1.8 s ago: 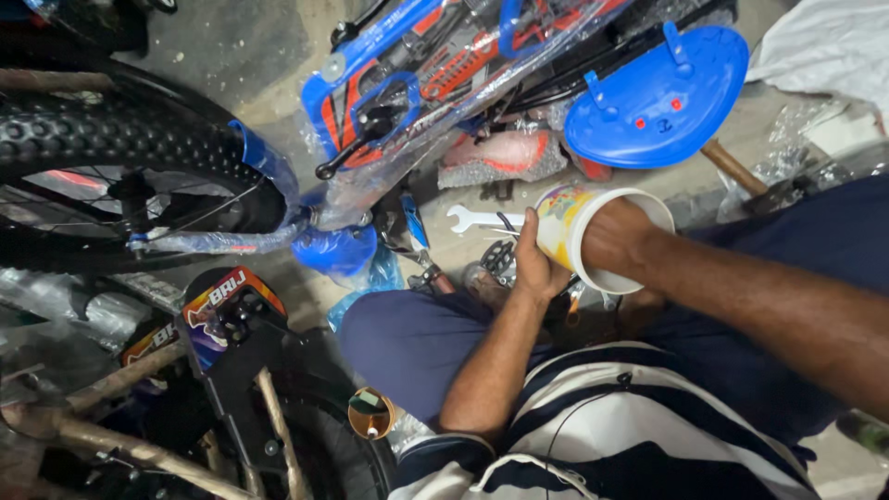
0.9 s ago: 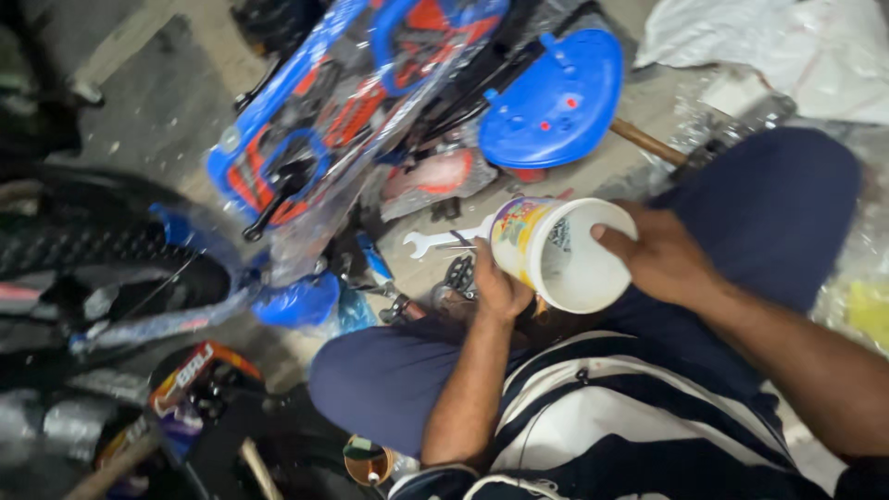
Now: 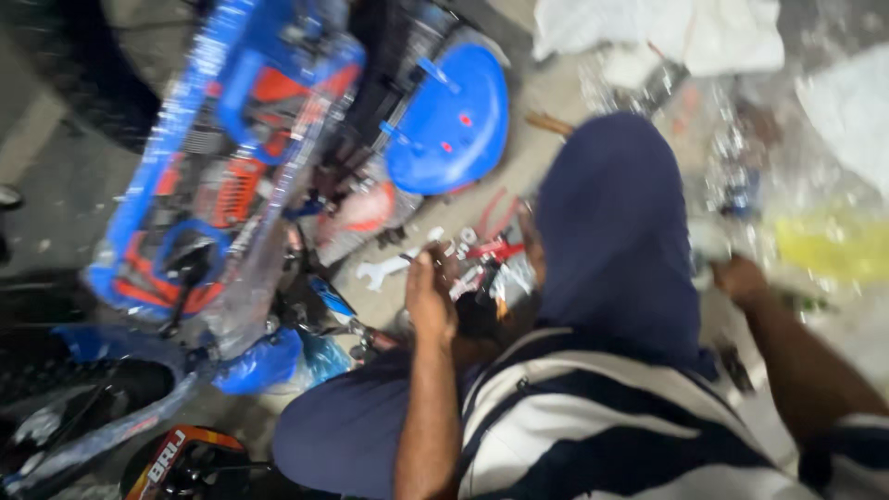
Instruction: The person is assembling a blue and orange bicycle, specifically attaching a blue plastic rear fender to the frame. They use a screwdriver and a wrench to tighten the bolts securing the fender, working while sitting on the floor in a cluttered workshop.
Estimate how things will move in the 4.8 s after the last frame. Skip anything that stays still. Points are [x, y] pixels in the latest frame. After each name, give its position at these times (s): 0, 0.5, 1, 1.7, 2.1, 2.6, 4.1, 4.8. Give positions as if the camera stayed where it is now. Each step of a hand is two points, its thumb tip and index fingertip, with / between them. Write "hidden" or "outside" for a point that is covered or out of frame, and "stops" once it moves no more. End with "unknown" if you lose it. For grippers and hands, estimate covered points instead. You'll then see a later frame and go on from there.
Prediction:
small metal bolt: hidden [448, 283] [440, 298] [454, 277] [459, 288] [455, 282] hidden [398, 235]
left hand: [424, 257]/[434, 245] [450, 281]/[446, 260] [436, 313]/[431, 293] [441, 299]/[437, 288] [445, 298]/[443, 288] [444, 296]/[443, 288] [457, 297]/[462, 281] [404, 239]/[418, 223]
right hand: [701, 254]/[708, 255] [665, 163]/[657, 168] [451, 290]/[454, 280] [463, 279]/[463, 279] [463, 280]/[460, 273] [456, 275]/[457, 280] [724, 196]/[736, 181] [431, 234]/[397, 217]

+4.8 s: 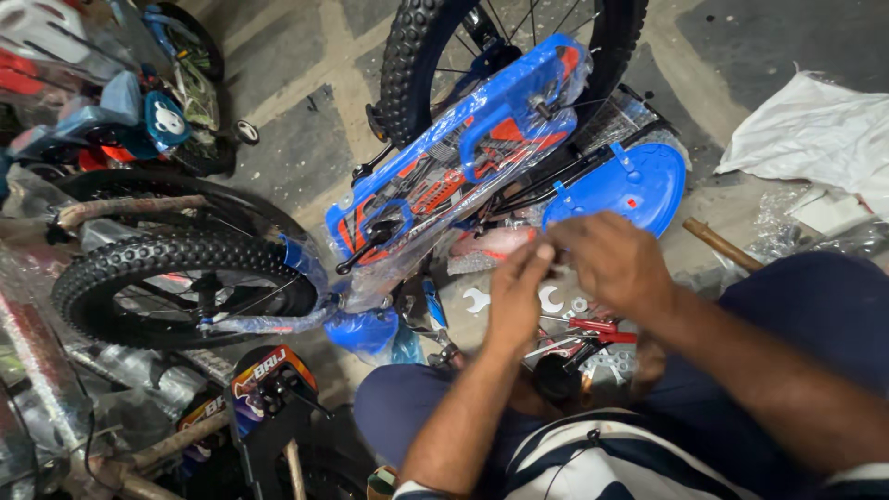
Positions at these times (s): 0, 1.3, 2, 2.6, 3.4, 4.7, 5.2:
small metal bolt: [545, 243] [534, 115] [539, 117] [537, 111] [534, 117] hidden hidden
left hand: [547, 249]/[560, 243] [524, 100]/[503, 63] [523, 103]/[510, 66] [518, 106]/[507, 74] [519, 122]/[510, 67] unknown
right hand: [575, 252]/[556, 227] [533, 132]/[559, 124] [525, 127]/[564, 108] [521, 126]/[590, 56] [521, 125]/[575, 70] [543, 197]/[568, 171] [561, 301]/[557, 294]

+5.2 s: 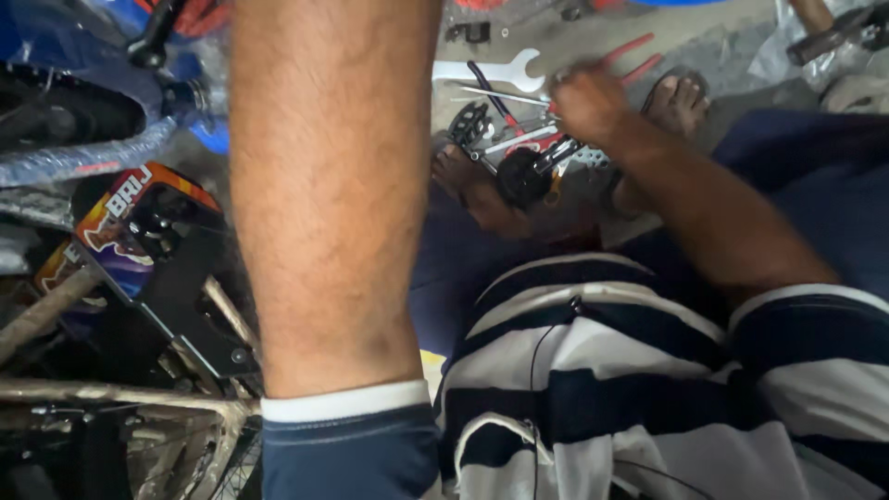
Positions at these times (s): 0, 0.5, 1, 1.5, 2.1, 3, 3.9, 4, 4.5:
red-handled screwdriver: [558, 106] [584, 178] outside outside outside outside outside outside outside
right hand: [567, 115]/[563, 104] [594, 191]/[593, 181] outside outside outside outside outside outside outside

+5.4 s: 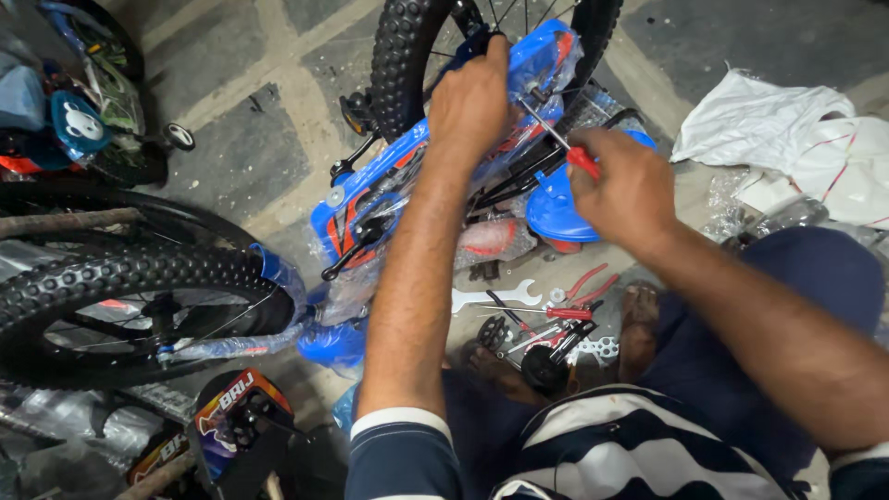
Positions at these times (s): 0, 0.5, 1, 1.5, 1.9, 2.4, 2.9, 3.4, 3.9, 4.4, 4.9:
blue and orange plastic chain guard: [444, 147] [453, 145] [456, 142] [469, 129] [472, 126] [466, 128] [473, 117] [475, 124] [473, 129] [472, 119] [455, 138]
red-handled screwdriver: [569, 149] [572, 146] [622, 117] [596, 56] [595, 58] [588, 56] [582, 59] [596, 47] [595, 52] [578, 35] [558, 16]
left hand: [511, 106]/[500, 57] [519, 85]/[506, 50] [516, 100]/[504, 49] [524, 88]/[505, 49] [524, 76]/[507, 47] [519, 75]/[499, 45] [500, 174]/[477, 147] [412, 214]/[318, 220] [366, 222]/[321, 220] [332, 254]/[347, 239] [331, 273]/[344, 250]
right hand: [575, 164]/[577, 137] [577, 170]/[579, 136] [583, 133]/[611, 89] [533, 98]/[581, 35] [532, 95]/[583, 35] [534, 92]/[588, 33] [543, 87]/[569, 33] [538, 95]/[592, 31] [539, 100]/[607, 19] [539, 88]/[549, 47] [536, 94]/outside

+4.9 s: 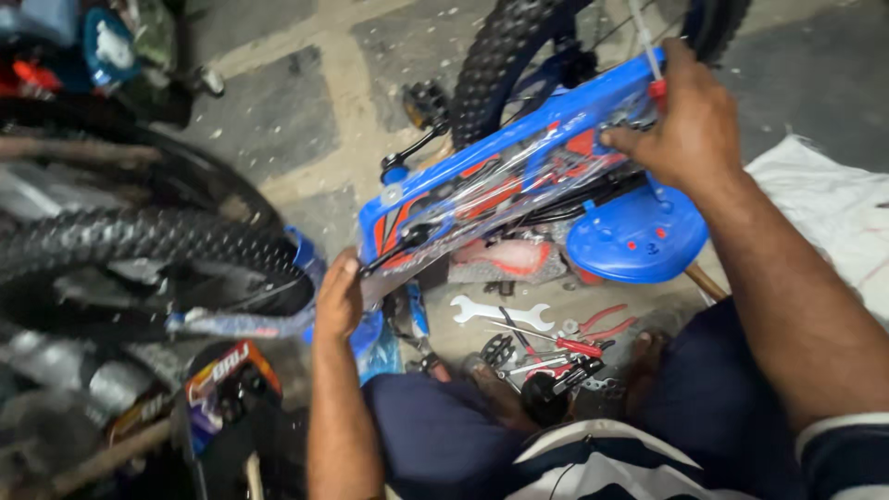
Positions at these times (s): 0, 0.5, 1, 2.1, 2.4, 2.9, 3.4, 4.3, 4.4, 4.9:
blue and orange plastic chain guard: [511, 164] [506, 170] [510, 170] [567, 153] [570, 155] [557, 163] [553, 162] [574, 166] [572, 166] [568, 169]
red-handled screwdriver: [653, 69] [651, 86] [653, 92] [694, 107] [696, 116] [690, 112] [688, 116] [696, 162] [657, 178] [652, 176]
left hand: [351, 272]/[365, 249] [393, 273]/[378, 246] [361, 273]/[347, 249] [633, 114]/[631, 75] [637, 116]/[633, 78] [614, 138]/[628, 77] [610, 140]/[626, 89] [640, 137]/[632, 93] [637, 139]/[629, 95] [623, 142]/[624, 95]
right hand: [607, 140]/[670, 43] [607, 145]/[660, 60] [607, 149]/[673, 53] [620, 141]/[711, 70] [619, 139]/[699, 80] [613, 140]/[687, 81] [614, 141]/[674, 92] [651, 146]/[700, 126] [647, 157]/[662, 141] [638, 154]/[649, 139]

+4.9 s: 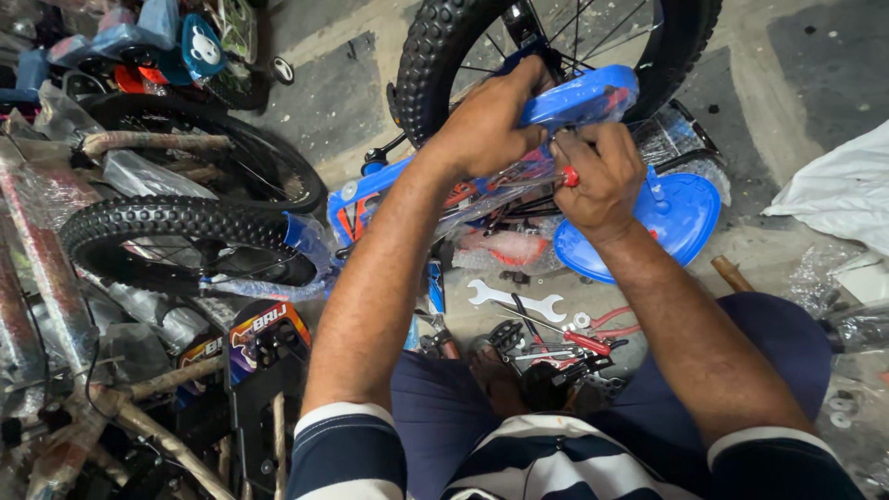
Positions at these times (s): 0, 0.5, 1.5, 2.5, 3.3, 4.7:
blue and orange plastic chain guard: [483, 160] [484, 162] [479, 148] [481, 145] [489, 137] hidden
red-handled screwdriver: [567, 169] [561, 174] [679, 114] [609, 117] [630, 119] [606, 289]
left hand: [540, 134]/[539, 87] [545, 130]/[543, 85] [538, 135]/[540, 60] [539, 122]/[538, 57] [548, 118]/[541, 62] [499, 254]/[496, 249]
right hand: [557, 147]/[560, 132] [556, 148]/[561, 137] [618, 116]/[624, 106] [554, 125]/[569, 147] [578, 136]/[579, 131] [602, 304]/[613, 295]

